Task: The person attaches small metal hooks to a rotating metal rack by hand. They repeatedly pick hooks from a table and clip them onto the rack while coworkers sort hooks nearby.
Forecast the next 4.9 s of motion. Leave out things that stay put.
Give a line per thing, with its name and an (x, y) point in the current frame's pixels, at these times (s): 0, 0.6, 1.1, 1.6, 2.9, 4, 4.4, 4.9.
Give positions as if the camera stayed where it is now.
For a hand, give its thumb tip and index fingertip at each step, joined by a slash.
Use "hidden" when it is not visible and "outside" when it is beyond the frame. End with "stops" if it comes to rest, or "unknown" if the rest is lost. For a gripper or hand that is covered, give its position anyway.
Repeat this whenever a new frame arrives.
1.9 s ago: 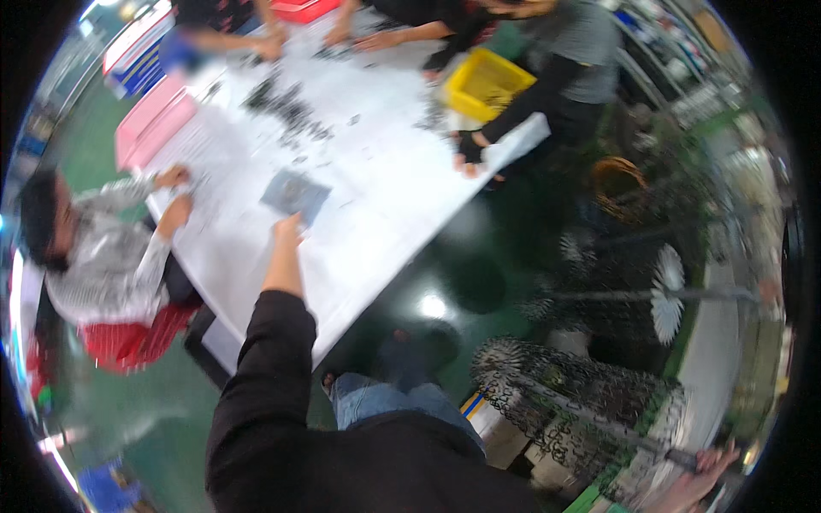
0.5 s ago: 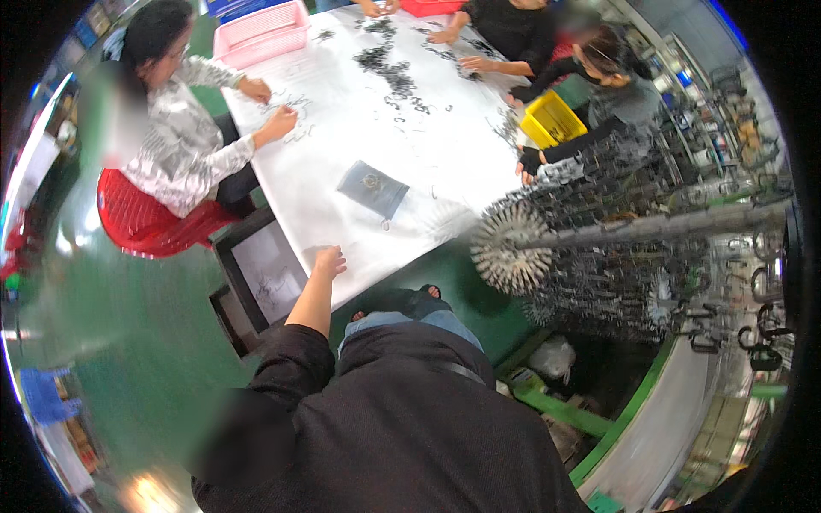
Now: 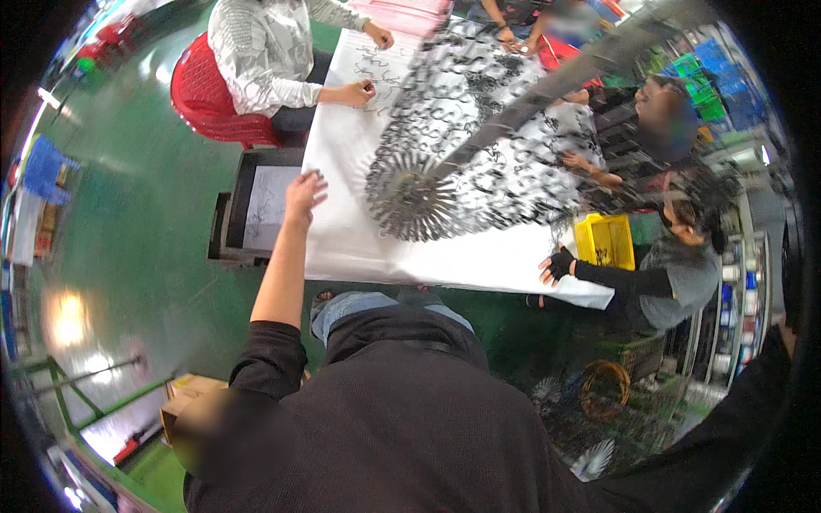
metal rack with spoked discs: hidden (580, 62) (650, 89) (692, 92) (706, 128) (695, 102) (709, 103) (694, 91)
bunch of black hook chains: hidden hidden hidden (666, 95) (685, 123) (671, 117) (664, 94) (673, 100)

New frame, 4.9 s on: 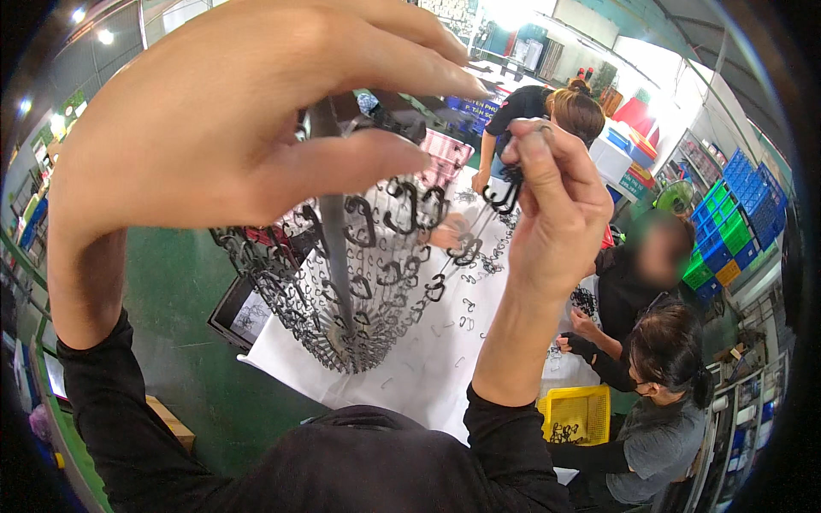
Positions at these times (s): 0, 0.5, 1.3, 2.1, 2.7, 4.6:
metal rack with spoked discs: (335, 237) (344, 233) (307, 239) (300, 265) (330, 248) (359, 235)
bunch of black hook chains: (470, 250) (492, 232) hidden hidden hidden hidden
bunch of black hook chains: hidden hidden (398, 243) (393, 262) (466, 266) (503, 247)
left hand: (364, 147)/(464, 80) (349, 127)/(440, 52) (311, 165)/(409, 96) (314, 202)/(386, 116) (354, 171)/(464, 107) (343, 152)/(415, 40)
right hand: (519, 134)/(515, 115) (553, 130)/(549, 122) (422, 132)/(405, 121) (420, 160)/(405, 138) (529, 153)/(510, 142) (558, 196)/(555, 172)

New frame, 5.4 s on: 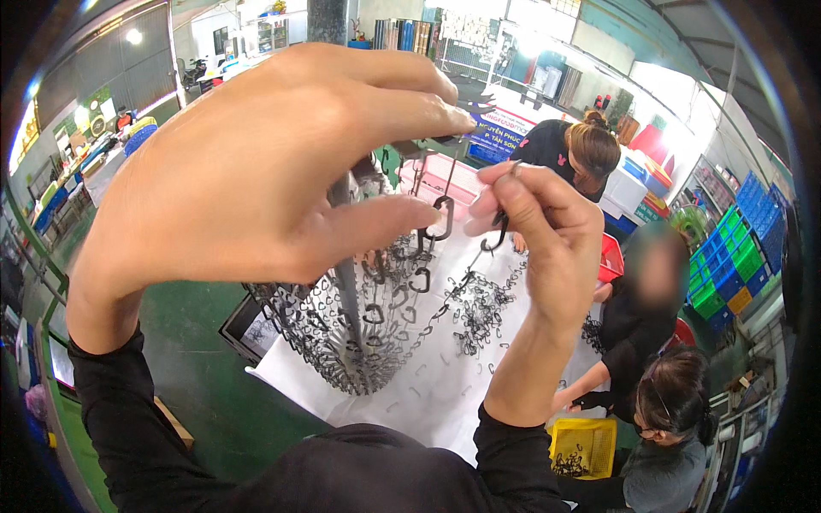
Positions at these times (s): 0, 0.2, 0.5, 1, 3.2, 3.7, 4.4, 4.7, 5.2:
metal rack with spoked discs: (345, 272) (358, 270) (362, 279) (371, 281) (378, 276) (352, 253) (358, 275) (359, 276) (375, 312)
bunch of black hook chains: (462, 282) (463, 274) (468, 284) (460, 283) (530, 266) hidden hidden hidden hidden
bunch of black hook chains: hidden hidden hidden hidden hidden (430, 267) (452, 281) (458, 291) (477, 295)
left hand: (362, 202)/(447, 128) (377, 184)/(464, 112) (418, 211)/(521, 138) (410, 206)/(507, 135) (360, 190)/(436, 100) (365, 205)/(451, 126) (394, 214)/(487, 136) (405, 208)/(493, 154) (427, 201)/(517, 147)
right hand: (506, 179)/(485, 169) (499, 174)/(479, 161) (517, 172)/(494, 163) (487, 178)/(468, 169) (589, 184)/(587, 175) (477, 168)/(455, 152) (477, 180)/(459, 166) (490, 179)/(475, 167) (532, 185)/(511, 173)

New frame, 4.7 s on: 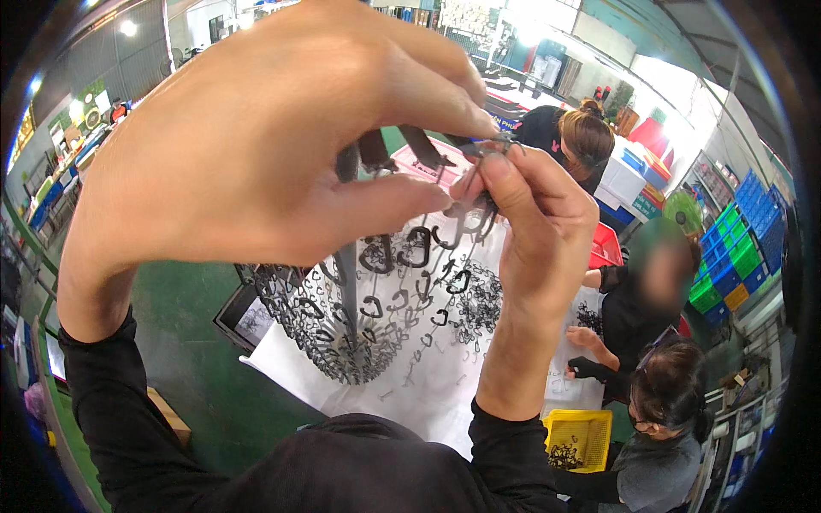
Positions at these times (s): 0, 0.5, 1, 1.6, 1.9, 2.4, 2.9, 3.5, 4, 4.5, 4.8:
metal rack with spoked discs: (345, 263) (363, 303) (370, 268) (363, 251) (357, 258) (366, 256) (359, 244) (346, 229) (374, 251) (362, 272) (366, 271)
bunch of black hook chains: (455, 280) (476, 284) (473, 268) (498, 278) (446, 257) (486, 249) (507, 256) hidden hidden hidden hidden
bunch of black hook chains: hidden hidden hidden hidden hidden hidden hidden (434, 250) (460, 268) (474, 305) (461, 287)
left hand: (397, 188)/(495, 128) (422, 180)/(522, 122) (443, 162)/(537, 95) (404, 159)/(520, 100) (370, 173)/(489, 90) (372, 174)/(475, 86) (348, 163)/(446, 57) (370, 174)/(464, 92) (413, 173)/(522, 99) (403, 188)/(518, 116) (397, 210)/(503, 141)
right hand: (491, 158)/(474, 145) (537, 165)/(514, 152) (507, 182)/(491, 165) (534, 177)/(514, 168) (472, 150)/(458, 131) (535, 147)/(514, 138) (547, 164)/(544, 153) (464, 122)/(446, 115) (504, 162)/(485, 152) (517, 201)/(497, 192) (499, 174)/(480, 161)

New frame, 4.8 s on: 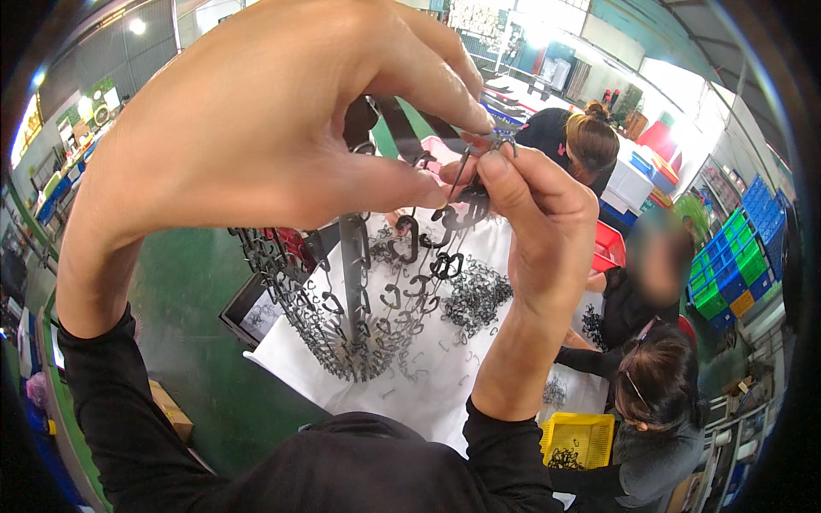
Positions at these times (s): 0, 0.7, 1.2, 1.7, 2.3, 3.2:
metal rack with spoked discs: (351, 241) (356, 252) (372, 236) (368, 231) (342, 207) (345, 225)
bunch of black hook chains: (446, 265) (461, 272) (506, 239) (526, 242) hidden hidden
bunch of black hook chains: hidden hidden hidden hidden (441, 236) (473, 254)
left hand: (381, 187)/(478, 122) (407, 200)/(514, 119) (398, 148)/(466, 86) (366, 130)/(415, 78) (384, 154)/(467, 91) (400, 156)/(484, 95)
right hand: (481, 158)/(465, 147) (495, 159)/(480, 147) (559, 141)/(544, 135) (569, 189)/(568, 172) (467, 121)/(450, 115) (519, 149)/(500, 137)

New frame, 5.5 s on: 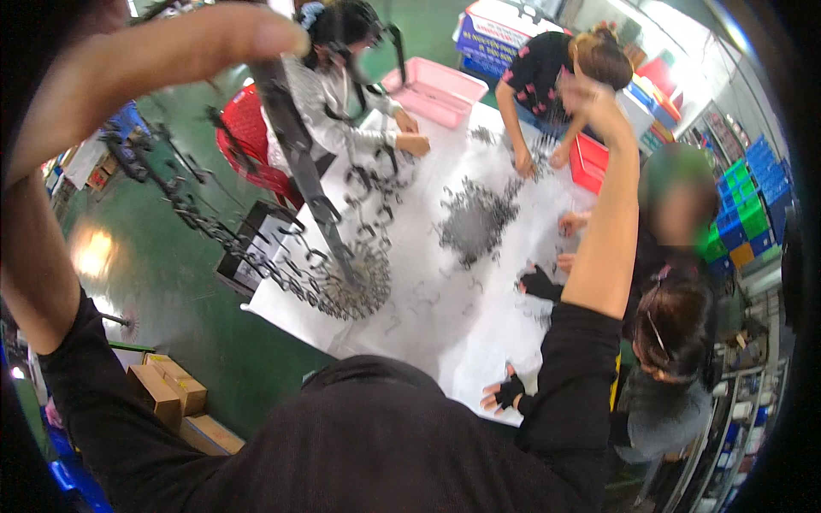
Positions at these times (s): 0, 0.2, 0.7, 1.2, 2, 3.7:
metal rack with spoked discs: (303, 167) (255, 141) (240, 155) (242, 176) (259, 196) (271, 154)
bunch of black hook chains: hidden hidden (417, 182) (395, 170) (433, 184) (452, 169)
left hand: (187, 49)/outside (220, 81)/outside (245, 89)/outside (292, 64)/outside (331, 84)/outside (297, 71)/outside
right hand: (560, 95)/(554, 81) (529, 89)/(521, 71) (483, 15)/(446, 2) (415, 32)/(391, 17) (452, 33)/(431, 23) (495, 33)/(472, 26)

